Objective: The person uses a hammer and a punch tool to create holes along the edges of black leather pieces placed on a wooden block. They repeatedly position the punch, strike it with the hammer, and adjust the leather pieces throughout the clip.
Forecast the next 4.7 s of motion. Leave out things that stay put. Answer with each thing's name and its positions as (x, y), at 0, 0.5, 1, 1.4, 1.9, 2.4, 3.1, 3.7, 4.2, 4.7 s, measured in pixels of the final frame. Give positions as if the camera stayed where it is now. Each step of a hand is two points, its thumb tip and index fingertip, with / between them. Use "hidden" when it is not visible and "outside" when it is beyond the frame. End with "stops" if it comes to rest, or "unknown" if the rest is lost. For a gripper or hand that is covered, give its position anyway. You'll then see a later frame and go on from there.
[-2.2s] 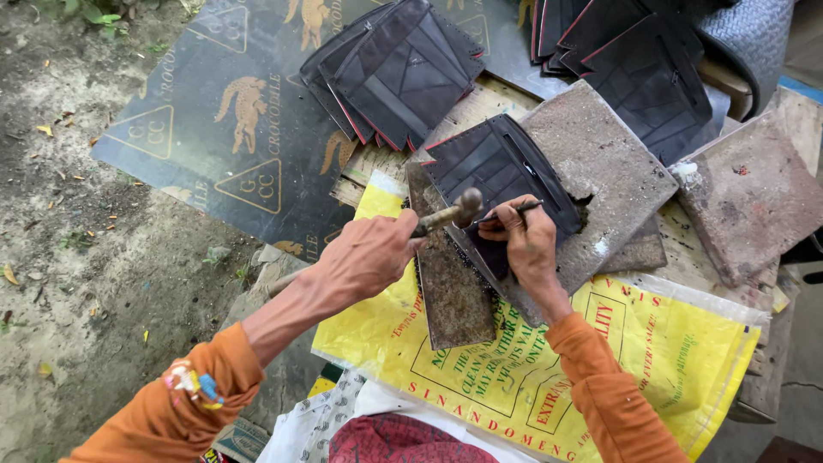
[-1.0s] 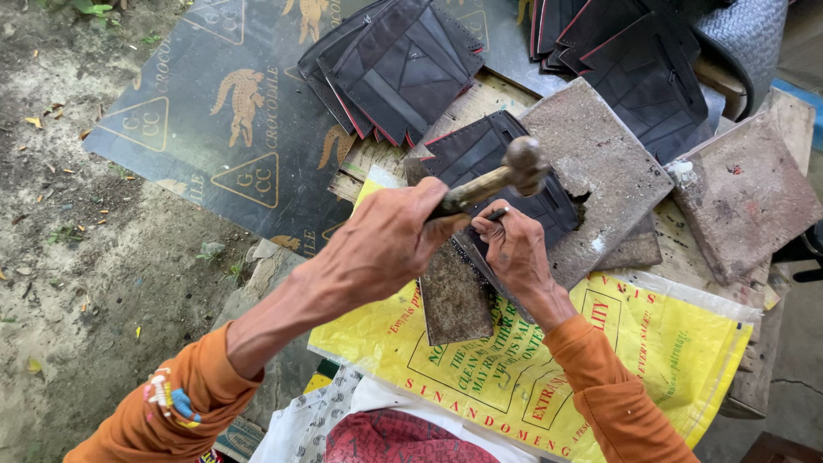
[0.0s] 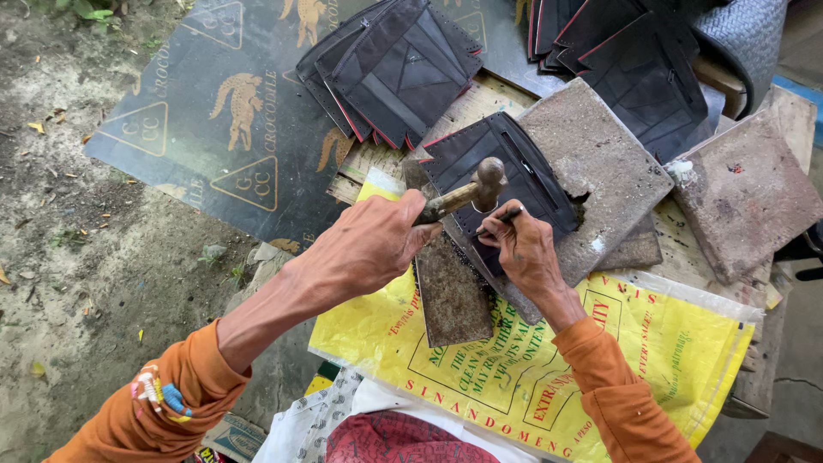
ball-peen hammer with wooden handle: (447, 203) (467, 207) (497, 196) (499, 195) (490, 218) (404, 143) (402, 121) (436, 124) (441, 121) (428, 126)
thin metal punch tool: (499, 223) (497, 221) (495, 226) (496, 225) (542, 231) (587, 236) (548, 238) (523, 238) (523, 238) (511, 237)
left hand: (434, 231)/(405, 220) (449, 236)/(422, 222) (482, 230)/(450, 218) (486, 218)/(453, 209) (478, 237)/(453, 227) (426, 178)/(402, 175) (439, 159)/(412, 137) (441, 150)/(417, 141) stops
right hand: (488, 218)/(490, 223) (487, 220)/(489, 229) (487, 226)/(489, 226) (486, 223)/(491, 228) (487, 226)/(487, 223) (593, 224)/(583, 230) (551, 228)/(543, 234) (523, 229)/(513, 235) (521, 230)/(514, 236) (508, 229)/(501, 237)

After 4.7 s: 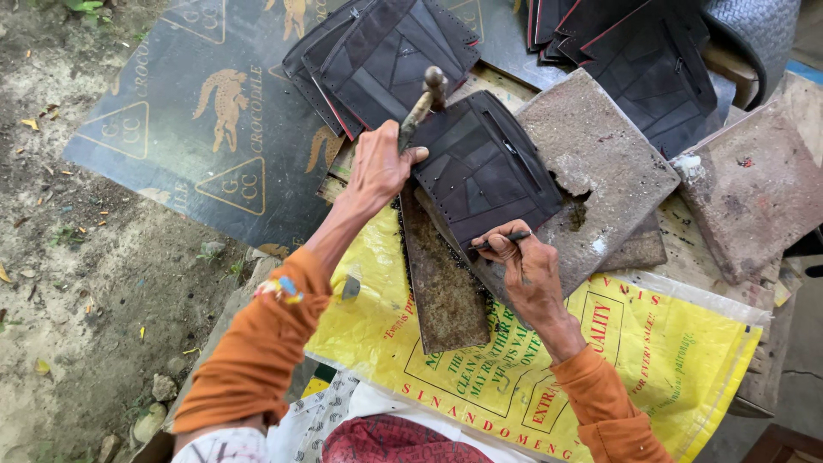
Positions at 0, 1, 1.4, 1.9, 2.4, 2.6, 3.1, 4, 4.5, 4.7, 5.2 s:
ball-peen hammer with wooden handle: (411, 125) (408, 118) (419, 128) (417, 127) (418, 119) (413, 126) (433, 225) (497, 190) (459, 220) (448, 213) (451, 217)
thin metal punch tool: (499, 240) (501, 233) (498, 233) (499, 232) (497, 231) (494, 229) (489, 233) (481, 228) (490, 231) stops
black leather panel with zipper: (484, 171) (496, 166) (497, 166) (497, 166) (498, 163) (496, 176) stops
left hand: (427, 147)/(397, 146) (418, 147)/(412, 140) (453, 172)/(418, 154) (449, 169)/(421, 152) (442, 143)/(418, 147) (425, 154)/(398, 167) (437, 251)/(404, 247) (487, 222)/(453, 215) (443, 244)/(417, 232) stops
right hand: (495, 233)/(488, 241) (499, 223)/(491, 232) (490, 227)/(485, 233) (491, 227)/(486, 232) (483, 229)/(480, 231) (479, 226)/(483, 231) (477, 230)/(479, 231) (470, 230)/(477, 228) (474, 230)/(483, 233) (483, 226)/(482, 232) (480, 227)/(478, 227)

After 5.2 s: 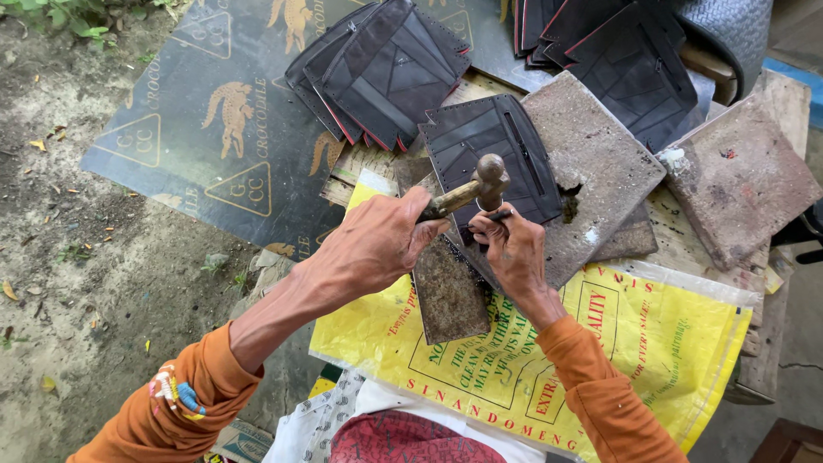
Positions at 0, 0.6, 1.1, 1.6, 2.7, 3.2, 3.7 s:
ball-peen hammer with wooden handle: (451, 201) (471, 200) (471, 212) (455, 222) (414, 119) (402, 133) (395, 107)
thin metal punch tool: (491, 219) (484, 220) (483, 226) (480, 232) (532, 228) (498, 211) (487, 206)
left hand: (443, 223)/(417, 214) (461, 229)/(427, 220) (465, 234)/(432, 223) (457, 238)/(426, 225) (455, 140)/(418, 137) (439, 156)/(410, 146) (415, 119)/(391, 140)
right hand: (479, 216)/(477, 217) (474, 218)/(477, 221) (473, 222)/(477, 221) (472, 224)/(471, 220) (530, 223)/(521, 227) (492, 207)/(486, 212) (477, 202)/(476, 209)

